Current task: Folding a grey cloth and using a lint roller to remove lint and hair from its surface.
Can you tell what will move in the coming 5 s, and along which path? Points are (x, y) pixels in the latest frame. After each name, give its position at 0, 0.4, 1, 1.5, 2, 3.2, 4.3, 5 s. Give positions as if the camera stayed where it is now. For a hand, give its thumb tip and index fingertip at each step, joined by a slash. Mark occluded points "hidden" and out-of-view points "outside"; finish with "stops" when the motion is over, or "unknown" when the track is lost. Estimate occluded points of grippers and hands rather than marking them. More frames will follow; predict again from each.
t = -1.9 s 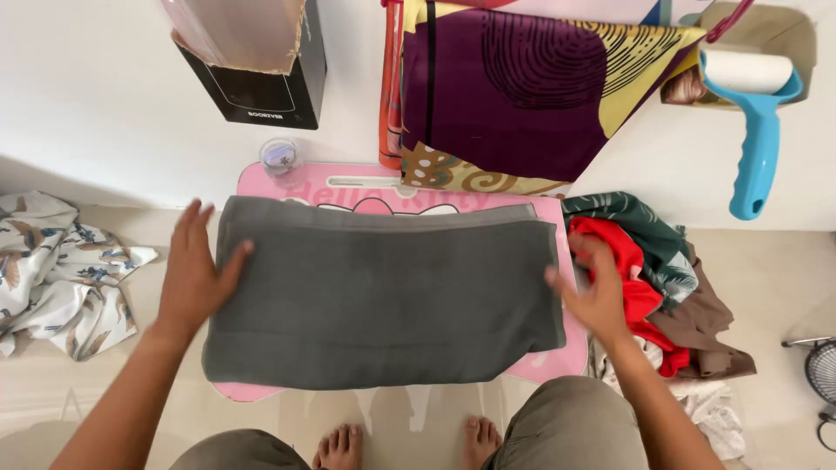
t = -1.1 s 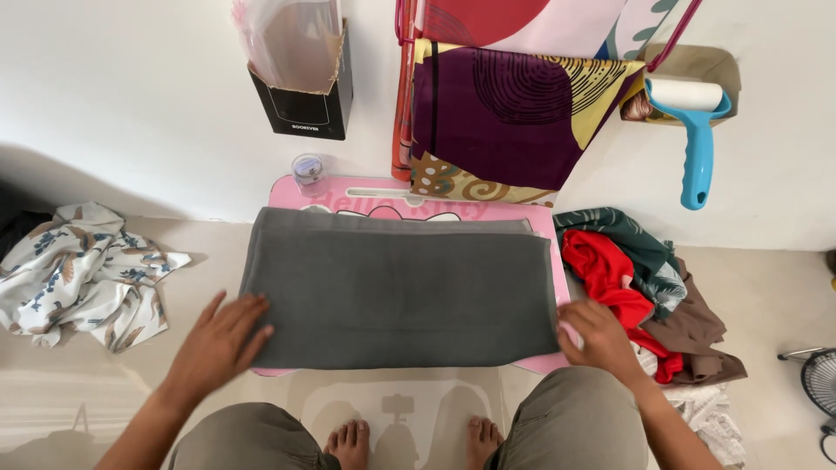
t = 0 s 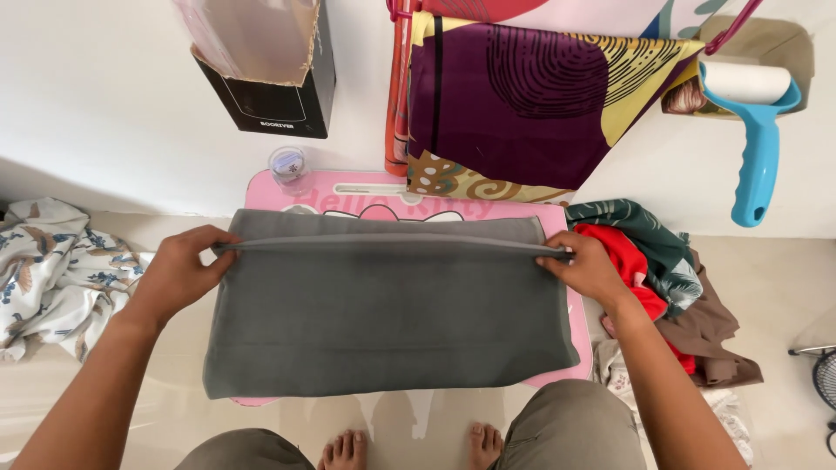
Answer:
grey cloth: (392, 308) (389, 304) (392, 299) (388, 288) (386, 289) (387, 288) (389, 290) (391, 294)
left hand: (228, 256)/(238, 245) (201, 216)/(198, 206) (239, 205)/(240, 200) (235, 201)/(233, 196) (204, 216)/(204, 210) (208, 206)/(212, 202) (231, 211)/(235, 217) (240, 220)/(239, 217)
right hand: (541, 260)/(543, 254) (555, 237)/(563, 235) (533, 223)/(538, 216) (533, 214)/(538, 209) (568, 228)/(574, 224) (570, 232)/(576, 226) (539, 225)/(544, 226) (529, 231)/(531, 226)

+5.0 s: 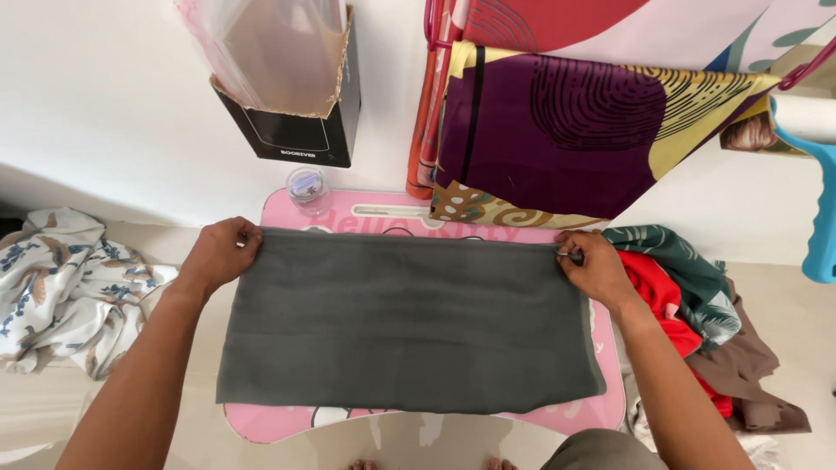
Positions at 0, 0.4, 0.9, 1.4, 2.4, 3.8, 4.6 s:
grey cloth: (410, 324) (412, 325) (409, 352) (428, 466) (420, 309) (419, 331) (414, 334)
left hand: (257, 242)/(256, 238) (262, 239)/(260, 231) (191, 277)/(198, 273) outside (220, 397)/(230, 386) (426, 313)/(417, 271) (292, 307)/(262, 275)
right hand: (558, 260)/(560, 254) (559, 259)/(561, 253) (618, 301)/(606, 279) outside/(815, 393) (600, 375)/(593, 367) (430, 315)/(438, 280) (523, 304)/(545, 273)

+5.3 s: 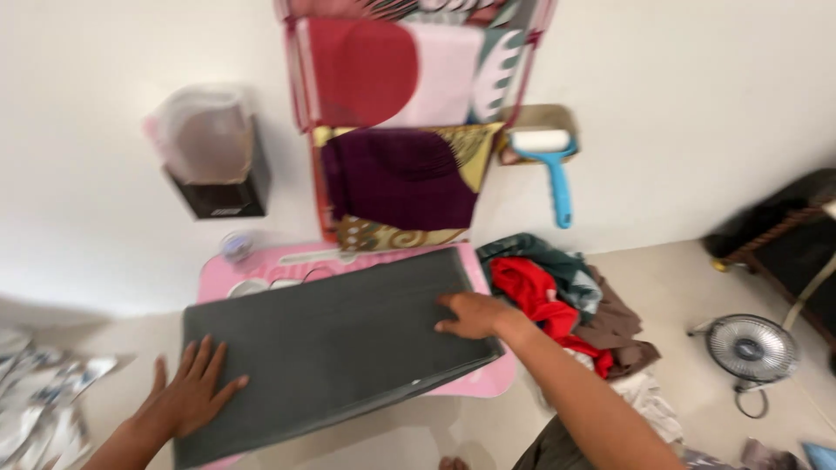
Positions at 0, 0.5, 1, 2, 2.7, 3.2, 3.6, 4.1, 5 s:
grey cloth: (337, 352) (343, 335) (331, 358) (326, 350) (330, 344) (323, 347) (330, 346) (330, 344) (339, 344)
blue lint roller: (551, 163) (545, 161) (540, 256) (422, 343) (361, 347) (321, 311) (300, 330) (273, 359) (320, 330)
left hand: (244, 379)/(222, 343) (369, 391)/(349, 343) (441, 429)/(436, 375) (392, 461)/(403, 397) (351, 469)/(359, 406) outside/(333, 410) outside/(324, 423) outside/(298, 425) (240, 454)/(216, 455)
right hand: (437, 328)/(437, 300) (542, 181)/(569, 151) (553, 293)/(560, 256) (430, 360)/(428, 342) (363, 364)/(361, 344) (315, 325)/(321, 314) (296, 350)/(300, 334) (268, 375)/(271, 357) (335, 331)/(323, 320)

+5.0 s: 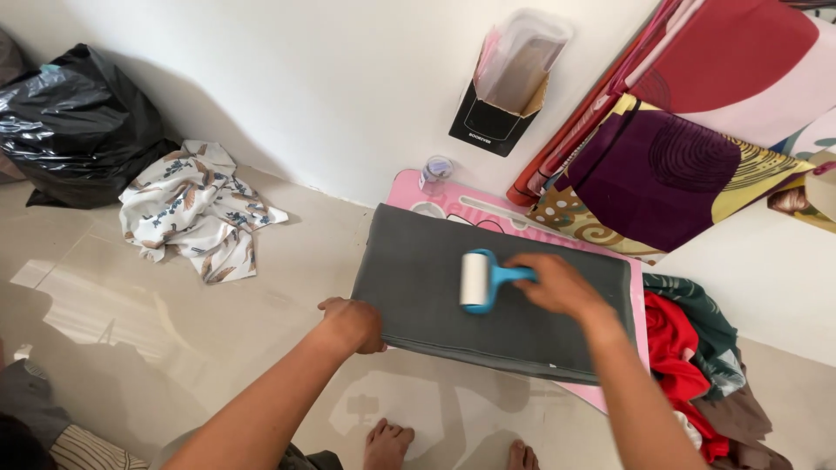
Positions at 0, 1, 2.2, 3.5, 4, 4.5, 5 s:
blue lint roller: (494, 277) (465, 302) (611, 300) (545, 264) (395, 232) (553, 279) (514, 283)
left hand: (382, 343)/(360, 332) (348, 315)/(338, 312) (423, 327)/(414, 281) (503, 430)/(504, 377) (492, 419)/(506, 370) (458, 417)/(465, 366) (467, 430)/(472, 381)
right hand: (520, 286)/(509, 270) (489, 312)/(477, 294) (638, 310)/(625, 296) (573, 270)/(561, 260) (422, 237)/(412, 228) (579, 288)/(569, 273) (540, 293)/(532, 278)

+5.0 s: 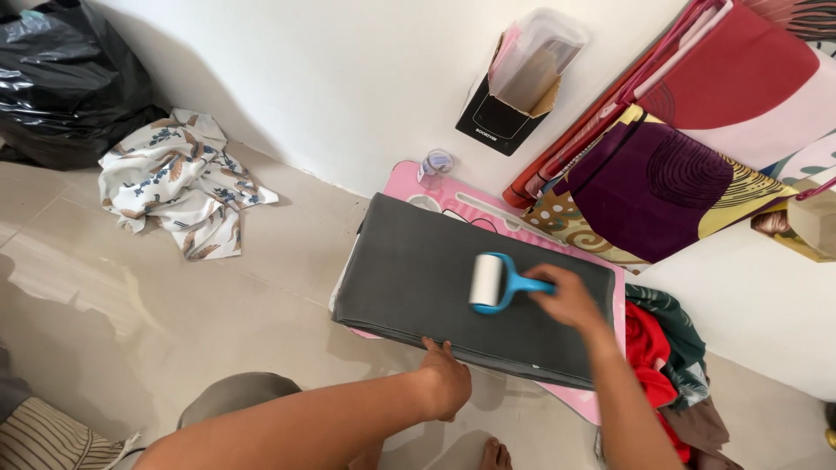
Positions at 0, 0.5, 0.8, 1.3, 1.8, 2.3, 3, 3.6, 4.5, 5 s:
grey cloth: (478, 291) (482, 292) (480, 294) (485, 293) (485, 293) (465, 288) (510, 281) (485, 291) (481, 294) (498, 294)
blue lint roller: (507, 282) (421, 282) (558, 324) (437, 303) (539, 321) (632, 346) (823, 237) (816, 255) stops
left hand: (451, 422)/(458, 376) (457, 431)/(467, 381) (458, 440)/(472, 387) (479, 453)/(488, 415) (479, 438)/(493, 401) (482, 372)/(487, 368) (518, 380)/(524, 353) (499, 396)/(499, 367) (492, 404)/(502, 366) (508, 396)/(505, 373)
right hand: (532, 293)/(525, 278) (452, 286)/(437, 273) (592, 337)/(575, 320) (470, 309)/(452, 296) (581, 332)/(558, 315) (672, 365)/(657, 353) (826, 264)/outside (681, 279)/(679, 280) (599, 298)/(600, 301) (637, 309)/(639, 316)

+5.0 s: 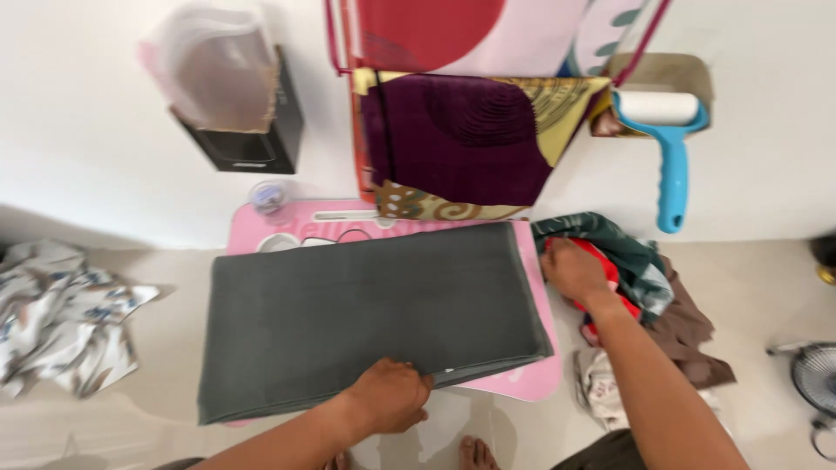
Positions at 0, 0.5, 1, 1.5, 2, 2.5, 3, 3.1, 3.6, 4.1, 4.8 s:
grey cloth: (370, 317) (383, 313) (375, 320) (365, 327) (373, 335) (388, 324) (404, 304) (411, 304) (431, 301) (420, 300) (433, 302)
left hand: (425, 416)/(417, 391) (272, 338)/(251, 304) (226, 379)/(206, 387) (205, 403)/(174, 398) (224, 373)/(212, 356) (369, 450)/(381, 414) (424, 412)/(416, 349) (417, 400)/(412, 334) (393, 382)/(388, 356) (381, 385)/(384, 349) (376, 385)/(389, 370)
right hand: (545, 255)/(554, 259) (543, 267)/(544, 266) (395, 335)/(402, 331) (331, 358)/(324, 344) (212, 434)/(222, 338) (260, 332)/(262, 339) (327, 270)/(323, 263) (374, 267)/(375, 255) (434, 316)/(456, 285) (448, 296)/(454, 266) (495, 340)/(499, 305)

